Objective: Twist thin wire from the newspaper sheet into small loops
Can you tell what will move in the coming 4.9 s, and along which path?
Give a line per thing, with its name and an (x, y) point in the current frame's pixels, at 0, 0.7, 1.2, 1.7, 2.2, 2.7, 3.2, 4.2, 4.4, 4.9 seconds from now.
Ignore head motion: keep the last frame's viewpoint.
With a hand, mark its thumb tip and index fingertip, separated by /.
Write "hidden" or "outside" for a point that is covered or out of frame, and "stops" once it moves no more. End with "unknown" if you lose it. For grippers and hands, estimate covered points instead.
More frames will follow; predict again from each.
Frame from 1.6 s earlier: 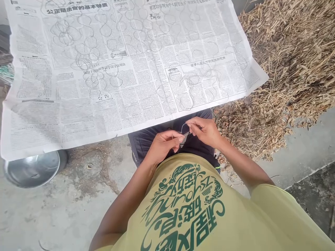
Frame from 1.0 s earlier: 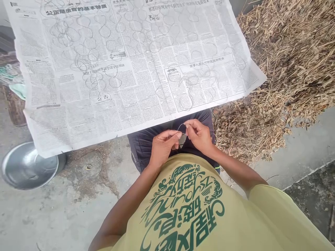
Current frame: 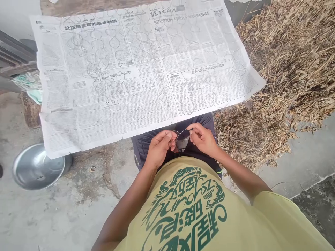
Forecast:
left hand: (174, 134)/(176, 137) (180, 134)/(183, 136) (176, 136)/(181, 133) (174, 133)/(177, 132) (175, 136)/(176, 132) (178, 134)/(183, 140) (181, 134)/(181, 141) (179, 132)/(180, 139) (181, 133)/(182, 140) (176, 132)/(183, 138)
right hand: (189, 133)/(187, 131) (185, 137)/(184, 140) (182, 141)/(183, 145) (191, 144)/(184, 131) (190, 138)/(184, 133) (189, 140)/(185, 142) (187, 147)/(186, 146) (182, 142)/(183, 149) (182, 143)/(184, 151) (187, 142)/(185, 143)

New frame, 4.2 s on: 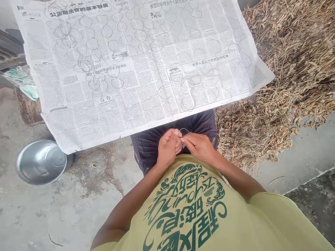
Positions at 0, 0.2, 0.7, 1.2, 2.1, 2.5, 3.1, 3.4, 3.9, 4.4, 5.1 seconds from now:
thin curved metal wire: (184, 132) (185, 133) (184, 131) (191, 142) (187, 132) (187, 133) (190, 142) (191, 142) (190, 144) (187, 144) (187, 138)
left hand: (179, 130)/(180, 137) (181, 130)/(182, 138) (176, 129)/(184, 136) (190, 136)/(184, 149) (188, 139)/(190, 138) (186, 138)/(187, 139) (192, 146)/(189, 150) (192, 146)/(190, 150) (192, 148)/(189, 153) (191, 148)/(187, 152) (180, 138)/(185, 138)
right hand: (183, 140)/(183, 147) (183, 141)/(185, 148) (187, 140)/(185, 140) (190, 138)/(193, 141) (190, 131)/(188, 134) (190, 135)/(189, 136) (193, 144)/(197, 145) (191, 141)/(195, 144) (191, 140)/(186, 138) (188, 139)/(191, 145) (190, 131)/(187, 134)

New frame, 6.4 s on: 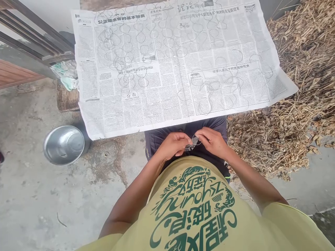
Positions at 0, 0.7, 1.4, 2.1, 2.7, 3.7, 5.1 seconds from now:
thin curved metal wire: (194, 142) (194, 140) (186, 119) hidden hidden hidden hidden
thin curved metal wire: hidden hidden hidden hidden hidden (214, 58) (194, 100)
left hand: (194, 141)/(191, 144) (193, 141)/(189, 144) (173, 141)/(176, 135) (165, 141)/(171, 140) (178, 143)/(183, 144) (185, 146)/(189, 146) (190, 96)/(193, 98)
right hand: (198, 135)/(195, 138) (197, 133)/(196, 137) (193, 106)/(196, 113) (150, 63)/(157, 67) (195, 83)/(198, 87) (216, 43)/(216, 54) (205, 91)/(202, 97)

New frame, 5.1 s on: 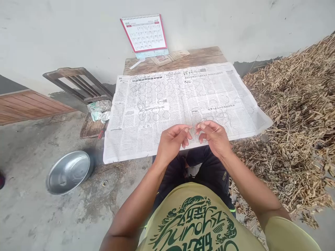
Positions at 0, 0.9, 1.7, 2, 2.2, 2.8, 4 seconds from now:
thin curved metal wire: (193, 131) (185, 141) (184, 142) (185, 143) (185, 144) (187, 149) (184, 157)
left hand: (190, 128)/(193, 129) (184, 133)/(182, 136) (182, 138)/(184, 139) (182, 141)/(183, 143) (182, 146)/(186, 144) (186, 148)/(187, 149) (186, 160)/(182, 166)
right hand: (200, 125)/(199, 129) (193, 140)/(189, 139) (189, 143)/(184, 142) (190, 146)/(183, 141) (189, 146)/(187, 143) (191, 151)/(187, 152) (188, 150)/(184, 149)

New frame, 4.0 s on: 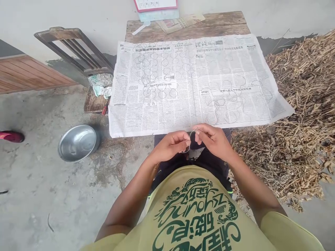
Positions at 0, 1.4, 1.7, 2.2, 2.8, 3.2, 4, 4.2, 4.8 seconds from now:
thin curved metal wire: (191, 139) (193, 132) (194, 130) (193, 131) (190, 134) (189, 135) (187, 137) (189, 135) (192, 135)
left hand: (193, 142)/(188, 147) (191, 127)/(190, 133) (190, 123)/(191, 131) (193, 127)/(188, 137) (190, 128)/(184, 137) (189, 129)/(185, 137) (183, 127)/(185, 137) (183, 124)/(186, 136) (189, 137)/(193, 135)
right hand: (196, 131)/(191, 131) (199, 131)/(194, 133) (199, 130)/(196, 132) (199, 130)/(194, 132) (201, 136)/(191, 135) (200, 137)/(191, 137) (197, 139)/(188, 141) (198, 138)/(190, 139) (201, 137)/(194, 138)

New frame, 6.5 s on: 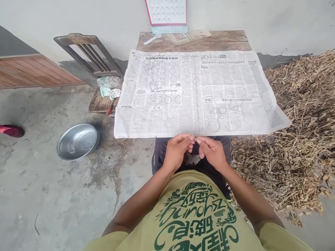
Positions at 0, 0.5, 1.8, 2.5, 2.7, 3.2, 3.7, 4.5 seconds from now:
thin curved metal wire: (195, 139) (195, 138) (198, 141) (207, 144) stops
left hand: (195, 136)/(193, 139) (193, 135)/(190, 138) (201, 137)/(197, 142) (201, 136)/(199, 140) (200, 136)/(199, 140) (205, 138)/(201, 143) (206, 142)/(203, 148) (204, 137)/(202, 143)
right hand: (198, 140)/(192, 142) (202, 143)/(196, 140) (205, 148)/(196, 144) (213, 147)/(207, 154) (212, 147)/(204, 143) (214, 151)/(204, 148) (218, 153)/(204, 153) (212, 147)/(207, 143)

